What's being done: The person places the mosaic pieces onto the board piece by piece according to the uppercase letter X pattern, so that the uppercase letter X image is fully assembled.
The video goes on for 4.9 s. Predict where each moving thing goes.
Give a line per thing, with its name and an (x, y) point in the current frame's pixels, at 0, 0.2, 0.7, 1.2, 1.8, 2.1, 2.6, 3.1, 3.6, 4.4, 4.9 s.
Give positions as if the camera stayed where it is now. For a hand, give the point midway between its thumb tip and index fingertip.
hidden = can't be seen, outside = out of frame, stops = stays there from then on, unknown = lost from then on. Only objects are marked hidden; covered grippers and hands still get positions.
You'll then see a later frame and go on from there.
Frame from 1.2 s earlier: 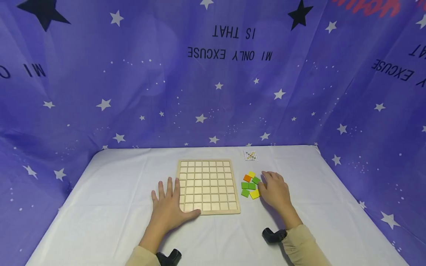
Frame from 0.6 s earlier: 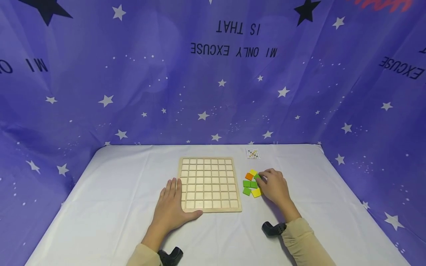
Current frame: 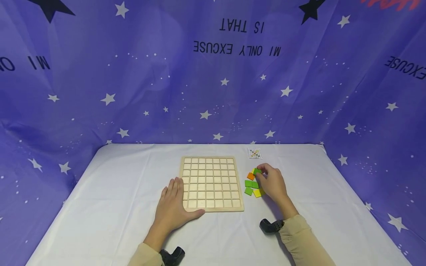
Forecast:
green square tile: (257, 171) (247, 168) (209, 165) (197, 164) stops
green square tile: (255, 185) (255, 185) (255, 185) (255, 185) (255, 185) (255, 185) (255, 185) (255, 184) (255, 184) (254, 181) (223, 172)
right hand: (256, 172) (245, 168) (207, 167) (194, 165) (193, 165) (192, 166) (196, 168) (227, 173) (253, 184) (251, 182) (220, 174)

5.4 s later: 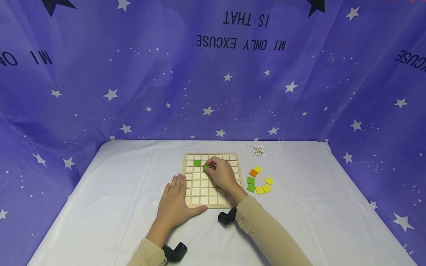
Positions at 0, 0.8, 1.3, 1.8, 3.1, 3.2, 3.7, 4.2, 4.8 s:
orange square tile: (254, 173) (254, 173) (254, 173) hidden (232, 170) (226, 171) (213, 174) stops
right hand: (203, 168) (202, 168) (202, 171) (233, 167) (229, 171) (223, 173) (208, 175) (208, 176) (224, 176)

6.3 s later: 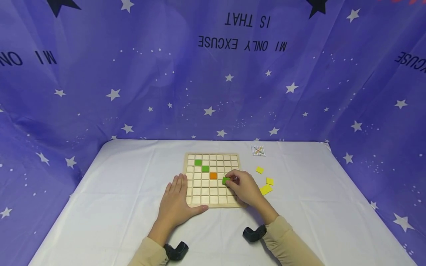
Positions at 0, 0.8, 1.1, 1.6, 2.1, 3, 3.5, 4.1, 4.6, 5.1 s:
green square tile: (254, 188) (254, 188) (254, 188) (254, 188) (255, 186) (231, 188) stops
right hand: (225, 181) (220, 183) (221, 187) (245, 184) (251, 187) (227, 190) (227, 192) (228, 194) (254, 171) (257, 170)

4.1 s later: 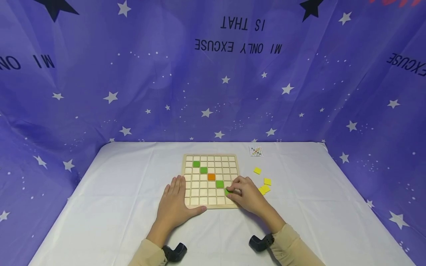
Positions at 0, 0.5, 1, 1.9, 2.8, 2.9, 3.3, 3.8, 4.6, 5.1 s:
yellow square tile: (257, 171) (257, 170) (256, 169) (225, 163) stops
yellow square tile: (268, 181) (268, 181) (268, 181) (268, 181) (268, 181) (268, 181) (268, 181) (269, 180) (230, 172) (219, 168)
right hand: (226, 195) (252, 171) (255, 170) (224, 163) (232, 167) (236, 168) (258, 174) (267, 181) (229, 170) (216, 168)

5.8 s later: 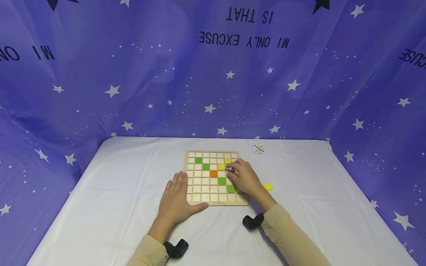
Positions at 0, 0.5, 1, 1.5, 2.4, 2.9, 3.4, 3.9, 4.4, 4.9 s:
yellow square tile: (269, 186) (269, 187) (269, 187) (260, 179) (206, 179) stops
yellow square tile: (263, 190) (263, 190) (263, 190) (263, 190) (263, 190) (263, 190) (263, 190) (263, 190) (258, 187) (220, 186)
right hand: (225, 171) (255, 180) (267, 189) (259, 180) (205, 181) (204, 183) (220, 184) (253, 186) (256, 190) (218, 188)

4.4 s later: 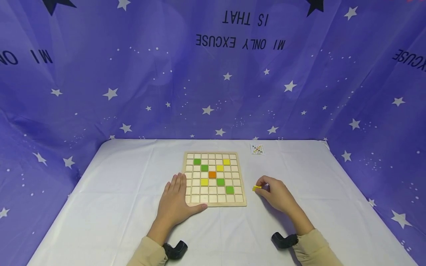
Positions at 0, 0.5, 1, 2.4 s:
yellow square tile: (256, 188) (218, 186) (196, 188) hidden
right hand: (255, 190) (217, 188) (194, 190) unknown

